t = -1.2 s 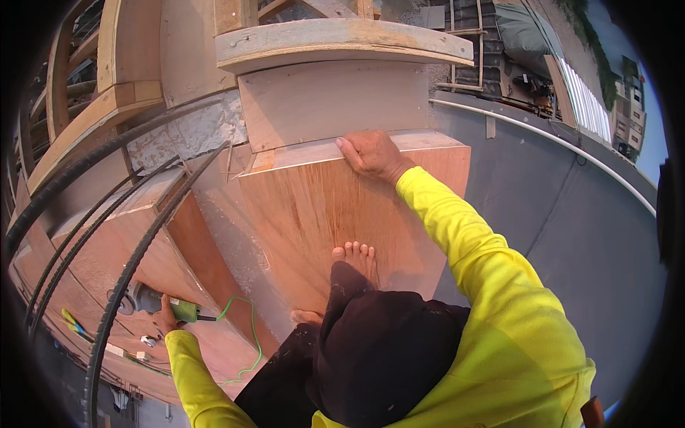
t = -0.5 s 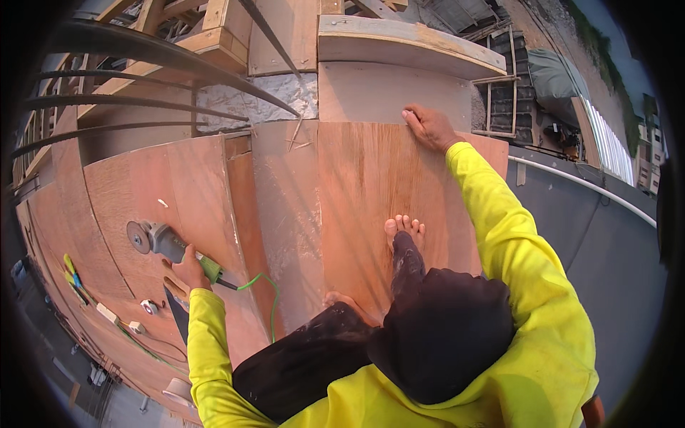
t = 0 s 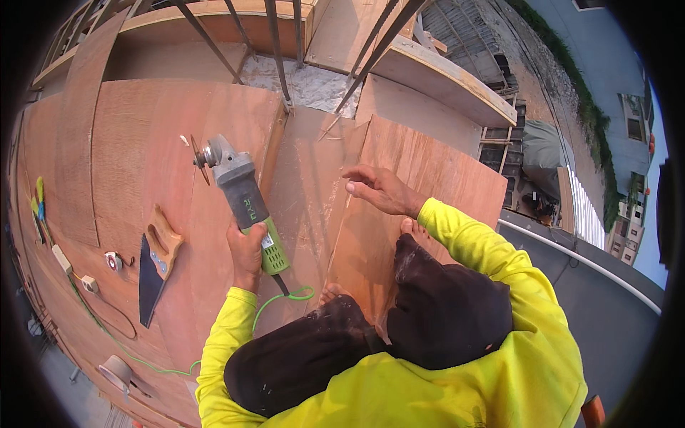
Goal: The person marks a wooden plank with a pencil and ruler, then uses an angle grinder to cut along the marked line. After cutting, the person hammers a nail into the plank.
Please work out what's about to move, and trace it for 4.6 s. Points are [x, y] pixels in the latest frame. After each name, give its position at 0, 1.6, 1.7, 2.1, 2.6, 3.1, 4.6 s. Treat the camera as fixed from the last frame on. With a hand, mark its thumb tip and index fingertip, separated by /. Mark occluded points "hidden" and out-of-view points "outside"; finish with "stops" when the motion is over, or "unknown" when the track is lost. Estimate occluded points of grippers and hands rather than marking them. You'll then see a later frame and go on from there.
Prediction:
green and grey angle grinder: [242, 198] [182, 209] stops
left hand: [262, 224]/[258, 211] [285, 337]/[249, 341] [310, 369]/[275, 373] outside outside outside outside
right hand: [348, 187]/[345, 176] [385, 198]/[355, 171] [411, 205]/[381, 176] [511, 320]/[483, 256] outside/[190, 397] unknown

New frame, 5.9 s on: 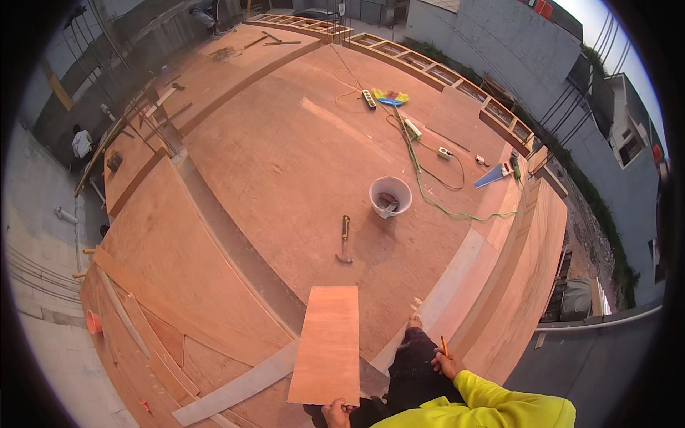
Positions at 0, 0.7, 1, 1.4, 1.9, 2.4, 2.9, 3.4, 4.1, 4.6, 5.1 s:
rectangular plywood piece: [327, 345] [573, 297] [560, 332] [556, 344] [587, 201] [569, 159] [541, 188] [528, 202] stops
orange pencil: [444, 347] [579, 321] [571, 348] [573, 352] [606, 206] [597, 162] [565, 181] [548, 180] [545, 182] [538, 176] [540, 174]
left hand: [338, 394]/[338, 392] [482, 254]/[477, 253] [431, 228]/[427, 232] [527, 180]/[522, 182] [591, 175]/[591, 166] [571, 137]/[570, 135] [540, 160]/[539, 161] [525, 174]/[524, 174] [533, 176]/[531, 176] stops
right hand: [438, 349]/[434, 347] [578, 310]/[571, 310] [570, 339]/[563, 343] [572, 346]/[567, 353] [606, 205]/[606, 202] [595, 160]/[594, 159] [567, 185]/[565, 181] [549, 183]/[547, 178] [543, 181]/[541, 180] [536, 175]/[535, 174] [536, 175]/[536, 174]

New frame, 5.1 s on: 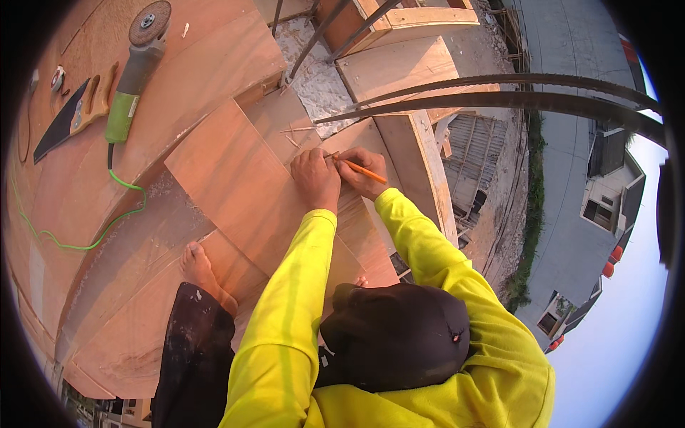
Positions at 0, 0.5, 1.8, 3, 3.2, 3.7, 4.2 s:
rectangular plywood piece: [255, 198] [255, 198] [255, 198] [328, 238] [347, 238] [319, 235] [306, 242]
orange pencil: [362, 170] [365, 173] [391, 297] [406, 311] [420, 310] [388, 294] [389, 298]
left hand: [326, 158]/[321, 157] [328, 160]/[324, 158] [300, 143]/[295, 133] [322, 148]/[312, 133] [325, 156]/[314, 145] [304, 166]/[290, 154] [289, 159]/[274, 144]
right hand: [337, 164]/[339, 158] [339, 166]/[343, 161] [397, 285]/[398, 278] [406, 297]/[409, 291] [416, 296]/[419, 290] [392, 291]/[399, 286] [391, 294]/[396, 290]

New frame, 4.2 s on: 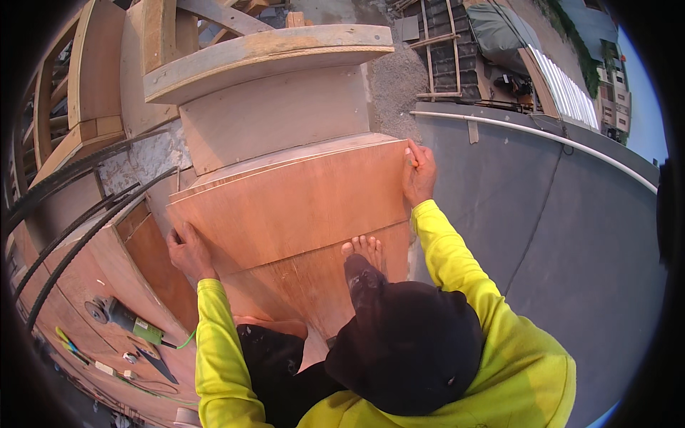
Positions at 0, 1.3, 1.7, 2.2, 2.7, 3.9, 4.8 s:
rectangular plywood piece: [300, 203] [305, 212] [303, 207] [305, 207] [310, 208] [283, 221] [279, 215]
orange pencil: [410, 156] [433, 165] [433, 164] [436, 164] [437, 164] [244, 171] [214, 160]
left hand: [186, 222]/[176, 226] [188, 224]/[178, 227] [190, 224]/[181, 225] [192, 224]/[184, 225] [197, 220]/[174, 228] [277, 185]/[213, 205] [281, 176]/[216, 199]
right hand: [405, 151]/[407, 139] [413, 148]/[410, 141] [415, 148]/[413, 140] [417, 149]/[414, 140] [418, 148]/[414, 141] [236, 179]/[234, 165] [178, 189]/[176, 185]

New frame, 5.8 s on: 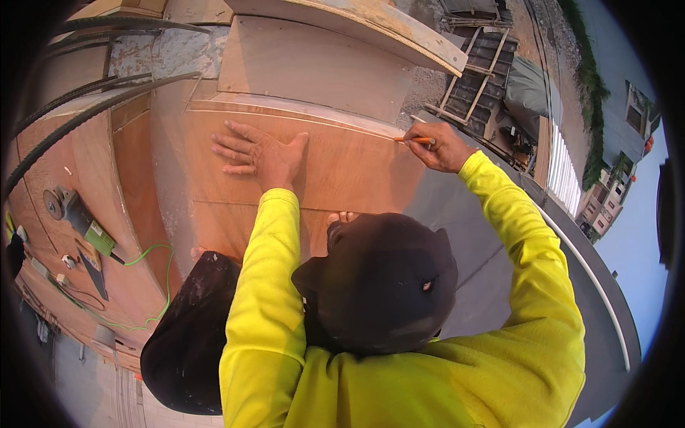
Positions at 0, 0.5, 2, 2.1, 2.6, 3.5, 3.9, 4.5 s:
green and grey angle grinder: [81, 219] [81, 219] [89, 180] [89, 191] [130, 212] [444, 56] [357, 57] [283, 58]
rectangular plywood piece: [305, 163] [304, 157] [115, 299] stops
orange pencil: [416, 140] [438, 168] [81, 246] [82, 266] [82, 266] hidden hidden hidden
left hand: [301, 135]/[224, 126] [251, 131]/[191, 136] [125, 244]/[115, 255] [113, 218]/[95, 231] [161, 251]/[149, 234] [394, 161]/[380, 78] [379, 165]/[332, 111] [322, 104]/[319, 88]
right hand: [412, 144]/[409, 140] [430, 159]/[428, 152] [85, 288]/[71, 271] [100, 279]/[86, 265] [161, 264]/[154, 203] [455, 59]/[426, 34] [332, 104]/[336, 65] [278, 102]/[263, 63]

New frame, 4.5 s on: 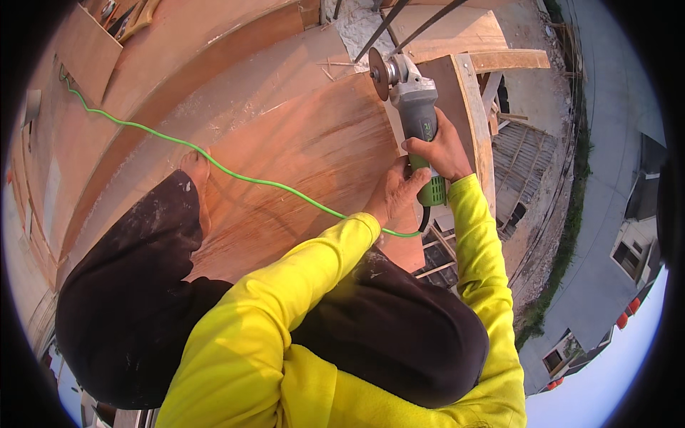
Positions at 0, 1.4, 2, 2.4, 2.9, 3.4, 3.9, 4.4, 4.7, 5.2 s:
green and grey angle grinder: [418, 123] [415, 111] [414, 109] [414, 111] [417, 118] [420, 124] [421, 127] [425, 141] [428, 148] [430, 150]
left hand: [428, 173]/[421, 162] [439, 168]/[426, 155] [438, 166]/[427, 167] [437, 168]/[427, 172] [437, 176]/[426, 180] [440, 182]/[429, 185] [441, 186]/[429, 189] [445, 199]/[432, 198] [447, 207]/[435, 204] [449, 212]/[434, 210]
right hand: [409, 142]/[419, 113] [405, 130]/[414, 104] [403, 129]/[413, 103] [404, 133]/[414, 104] [406, 138]/[417, 109] [409, 145]/[422, 113] [412, 150]/[423, 115] [417, 164]/[428, 126] [420, 171]/[433, 132] [424, 176]/[438, 136]

